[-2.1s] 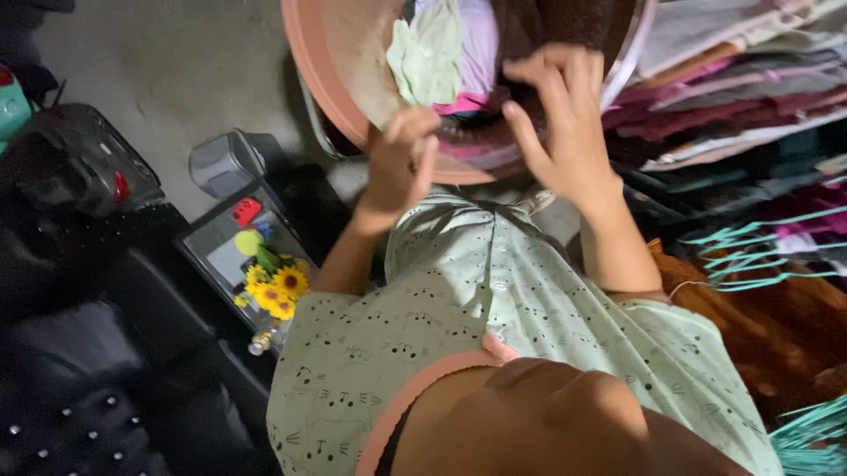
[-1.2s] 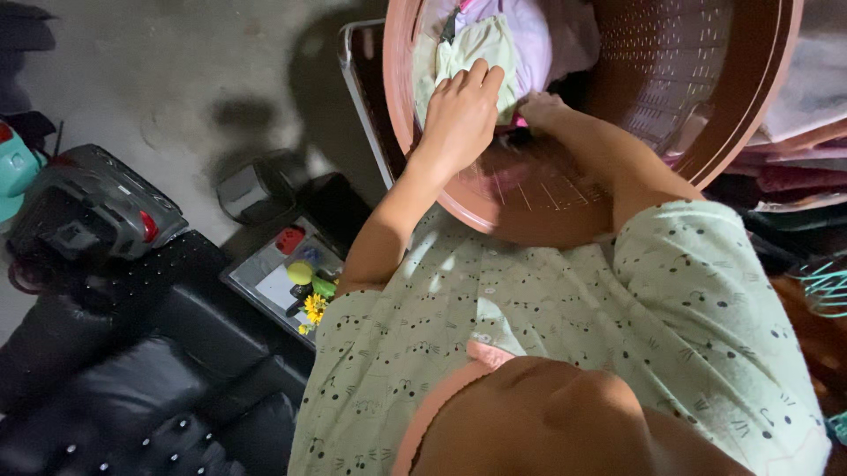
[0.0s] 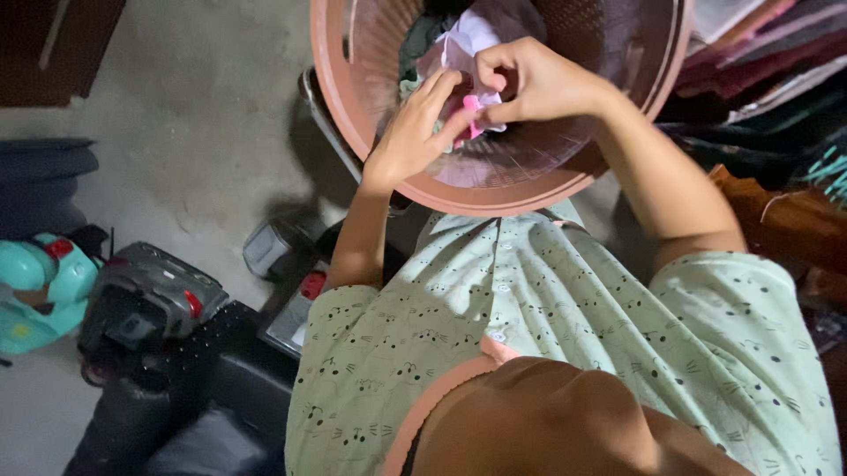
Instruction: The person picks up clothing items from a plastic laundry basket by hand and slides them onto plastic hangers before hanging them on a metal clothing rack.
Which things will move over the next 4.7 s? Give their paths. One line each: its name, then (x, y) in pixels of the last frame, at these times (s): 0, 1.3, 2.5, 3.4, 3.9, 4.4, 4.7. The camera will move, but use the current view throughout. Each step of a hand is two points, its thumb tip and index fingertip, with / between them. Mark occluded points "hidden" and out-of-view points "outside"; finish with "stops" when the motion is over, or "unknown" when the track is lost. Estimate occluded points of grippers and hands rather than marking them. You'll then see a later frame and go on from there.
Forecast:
lilac shorts with pink waistband: (476, 108) outside outside outside outside outside outside
left hand: (470, 111)/(462, 87) (828, 158)/(844, 129) (830, 196)/outside outside outside outside (843, 190)/outside
right hand: (486, 123)/(506, 95) outside outside outside outside outside (842, 247)/outside

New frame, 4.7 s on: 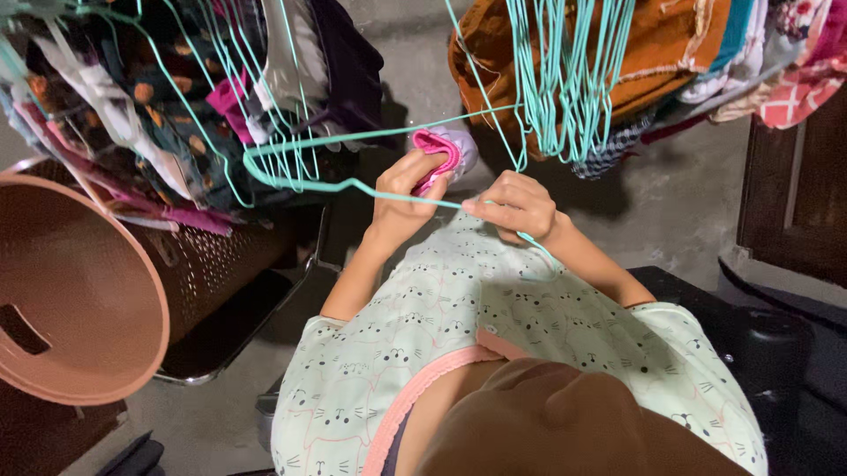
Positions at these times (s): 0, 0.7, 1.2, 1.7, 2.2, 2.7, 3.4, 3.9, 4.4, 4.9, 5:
lilac shorts with pink waistband: (442, 156) (470, 217) (461, 219) (418, 165) (430, 214) (488, 199) (534, 206) (511, 216) (489, 194) (492, 239) (496, 247)
teal clothes hanger: (430, 172) (456, 213) (434, 179) (375, 165) (405, 173) (496, 186) (561, 206) (546, 217) (522, 141) (501, 180) (497, 205)
left hand: (447, 175)/(443, 157) (474, 232)/(467, 214) (469, 230)/(464, 215) (422, 196)/(422, 177) (453, 243)/(476, 228) (519, 225)/(519, 211) (561, 253)/(565, 228) (506, 199)/(511, 185) (428, 246)/(454, 205) (434, 307)/(399, 315) (475, 307)/(433, 299)
right hand: (483, 211)/(467, 203) (494, 252)/(480, 261) (502, 214)/(486, 212) (440, 210)/(412, 204) (468, 207)/(430, 198) (536, 172)/(512, 174) (603, 159)/(575, 177) (581, 168)/(551, 192) (544, 101)/(518, 118) (519, 145)/(492, 169) (519, 168)/(490, 196)

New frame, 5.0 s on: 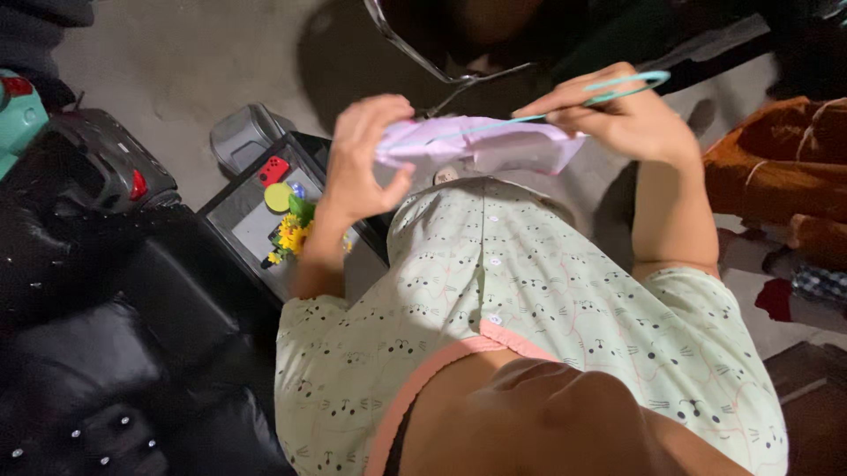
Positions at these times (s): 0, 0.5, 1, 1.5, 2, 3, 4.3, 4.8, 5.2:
pinkish-brown plastic laundry basket: outside outside outside (585, 94) (603, 130) outside stops
lilac shorts with pink waistband: (479, 145) (457, 161) (380, 127) (368, 149) (385, 157) (369, 107) (499, 113) (480, 101) (504, 71)
teal clothes hanger: (523, 122) (479, 72) (364, 71) (346, 97) (383, 112) (322, 60) (563, 167) (593, 59) (589, 98)
lilac top with pink trim: hidden hidden (494, 38) (494, 38) (511, 80) (607, 27) outside outside hidden
left hand: (401, 164)/(393, 107) (388, 175)/(388, 165) (313, 181)/(307, 172) (305, 200)/(298, 188) (321, 212)/(319, 199) (299, 180)/(291, 168) (410, 104)/(464, 87) (458, 81)/(473, 72) (458, 83)/(483, 72)
right hand: (570, 122)/(531, 108) (529, 61)/(518, 15) (506, 90)/(499, 85) (493, 145)/(495, 134) (515, 166)/(516, 145) (632, 52)/(604, 20) (583, 74)/(566, 49) (600, 83)/(605, 52) (623, 73)/(613, 72)

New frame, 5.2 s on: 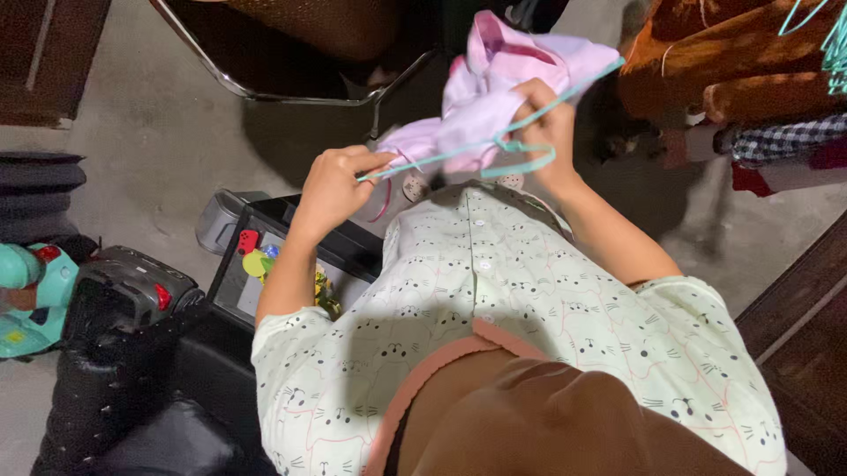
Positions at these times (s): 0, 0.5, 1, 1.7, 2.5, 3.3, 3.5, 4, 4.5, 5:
lilac shorts with pink waistband: (410, 148) (411, 175) (393, 171) (391, 171) (371, 166) (353, 192) (359, 194) (352, 201) (347, 175) (401, 169)
teal clothes hanger: (492, 132) (502, 148) (456, 88) (470, 100) (445, 139) (412, 204) (415, 206) (412, 219) (422, 109) (464, 78)
lilac top with pink trim: (516, 79) (521, 98) (513, 69) (523, 80) (493, 78) (466, 162) (477, 150) (521, 152) (480, 103) (534, 77)
left hand: (378, 178)/(393, 158) (383, 184)/(397, 169) (372, 169)/(376, 154) (371, 174)/(373, 163) (342, 187)/(346, 170) (298, 211)/(314, 192) (307, 208)/(324, 195) (307, 205)/(319, 189) (318, 185)/(322, 169) (385, 170)/(389, 155)
right hand: (510, 99)/(502, 101) (450, 122)/(440, 86) (494, 116)/(493, 109) (510, 110)/(518, 103) (536, 90)/(566, 73) (533, 144)/(534, 139) (546, 109)/(542, 106) (589, 52)/(579, 46) (542, 110)/(581, 83) (482, 130)/(486, 122)

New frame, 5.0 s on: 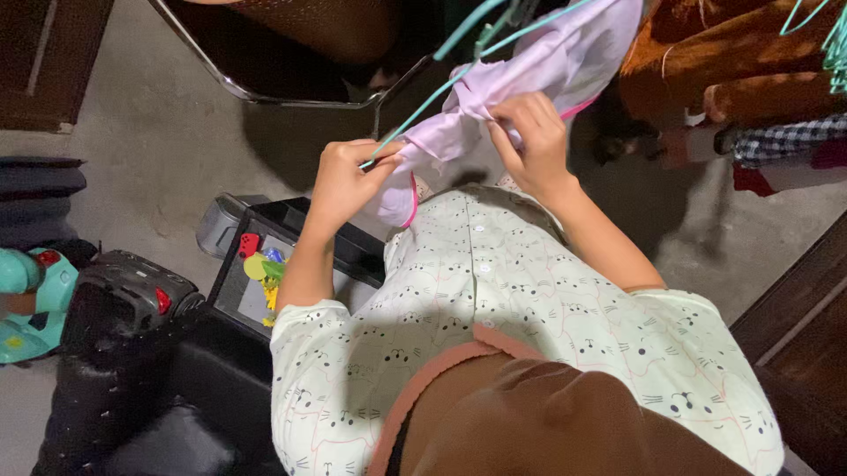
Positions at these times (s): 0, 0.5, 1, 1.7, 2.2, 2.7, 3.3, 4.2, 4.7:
lilac shorts with pink waistband: (413, 161) (422, 164) (412, 144) outside outside outside outside outside outside
teal clothes hanger: (476, 69) (523, 96) (495, 132) (626, 95) (712, 87) (707, 90) (715, 89) (711, 49) outside
lilac top with pink trim: (549, 66) (550, 102) (557, 120) (611, 151) (607, 141) (615, 127) (631, 114) (634, 71) (613, 72)
left hand: (397, 162)/(401, 147) (408, 165)/(413, 152) (370, 152)/(386, 134) (542, 49)/(519, 19) (576, 111)/(586, 112) (597, 78)/(601, 73) (598, 112)/(634, 63) (577, 142)/(585, 127) (579, 94)/(608, 69)
right hand: (494, 122)/(499, 113) (535, 139)/(537, 128) (583, 144)/(593, 132) (632, 151)/(624, 126) (735, 96)/(734, 57) (717, 106)/(712, 70) (733, 87)/(705, 49) outside/(779, 35) outside

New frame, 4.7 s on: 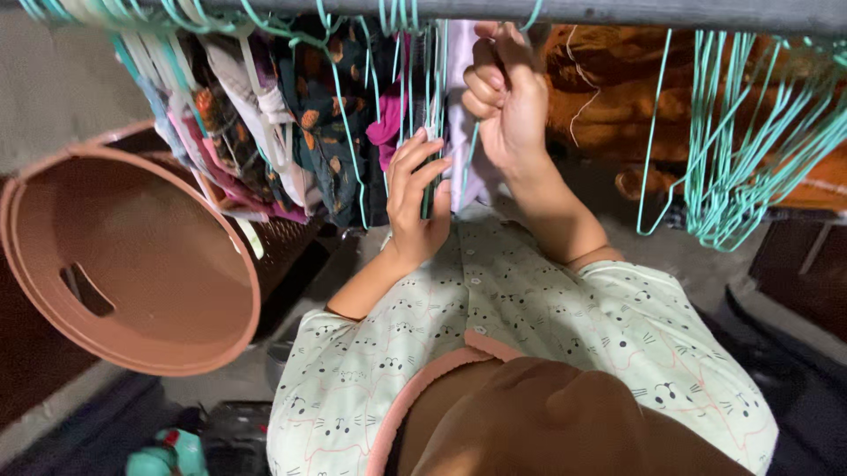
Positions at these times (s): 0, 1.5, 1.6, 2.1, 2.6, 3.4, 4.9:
pinkish-brown plastic laundry basket: (152, 258) (194, 381) (206, 383) (325, 282) (327, 268) (333, 262) (198, 335)
pale green garment: hidden (265, 311) (265, 311) (285, 334) (275, 324) (263, 342) (191, 361)
dark shorts with elastic waist: hidden (289, 255) (289, 255) (289, 255) (276, 279) (283, 272) (164, 443)
left hand: (442, 180)/(445, 161) (310, 355)/(292, 366) (269, 382)/(251, 381) (269, 342)/(262, 324) (287, 341)/(282, 328) (288, 340)/(283, 327) (289, 345)/(243, 331)
right hand: (510, 36)/(480, 33) (292, 323)/(274, 313) (262, 348)/(233, 344) (304, 264)/(307, 255) (306, 250)/(299, 226) (310, 247)/(317, 237) (312, 408)/(311, 366)

